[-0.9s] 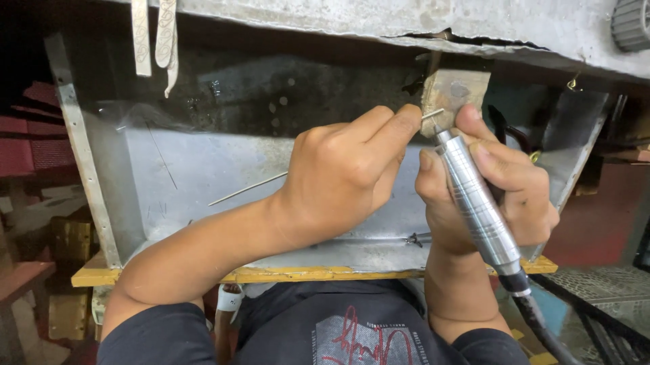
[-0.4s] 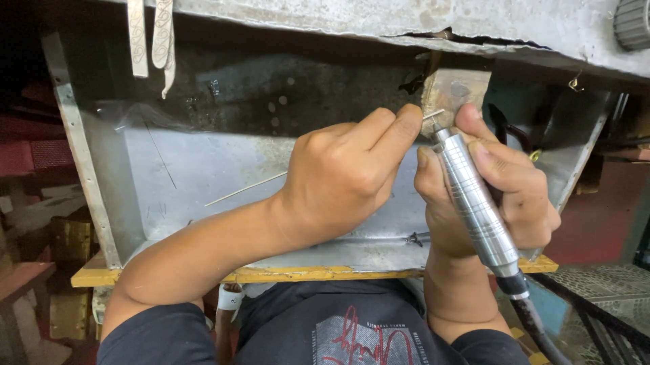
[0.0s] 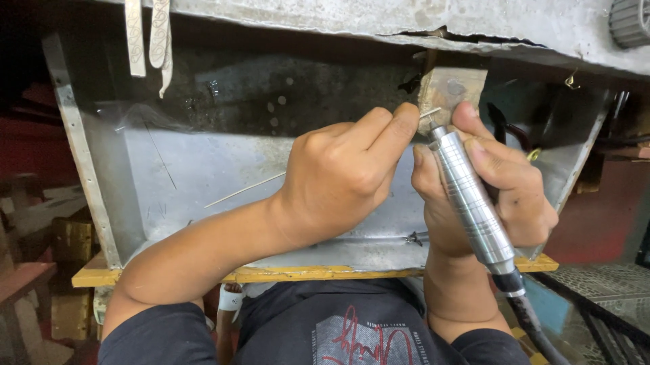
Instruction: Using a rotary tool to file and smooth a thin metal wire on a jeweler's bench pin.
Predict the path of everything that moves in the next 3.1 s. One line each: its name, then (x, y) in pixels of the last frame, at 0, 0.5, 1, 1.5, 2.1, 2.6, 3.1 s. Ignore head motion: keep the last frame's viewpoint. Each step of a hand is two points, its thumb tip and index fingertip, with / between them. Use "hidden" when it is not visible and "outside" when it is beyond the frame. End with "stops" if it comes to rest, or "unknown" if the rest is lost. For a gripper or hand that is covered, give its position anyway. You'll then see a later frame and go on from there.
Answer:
thin metal wire: (282, 173) (267, 184) (282, 174) (281, 169) (276, 175) (276, 178) (283, 173)
left hand: (380, 131)/(411, 111) (399, 127)/(409, 124) (395, 130)/(410, 122) (382, 137)/(410, 117) (399, 128)/(411, 125) (405, 127)/(403, 141) (384, 138)/(413, 112)
right hand: (426, 131)/(474, 159) (422, 150)/(478, 158) (424, 146)/(477, 156) (427, 135)/(476, 156) (425, 151)/(480, 156) (427, 144)/(478, 158) (426, 139)/(475, 156)

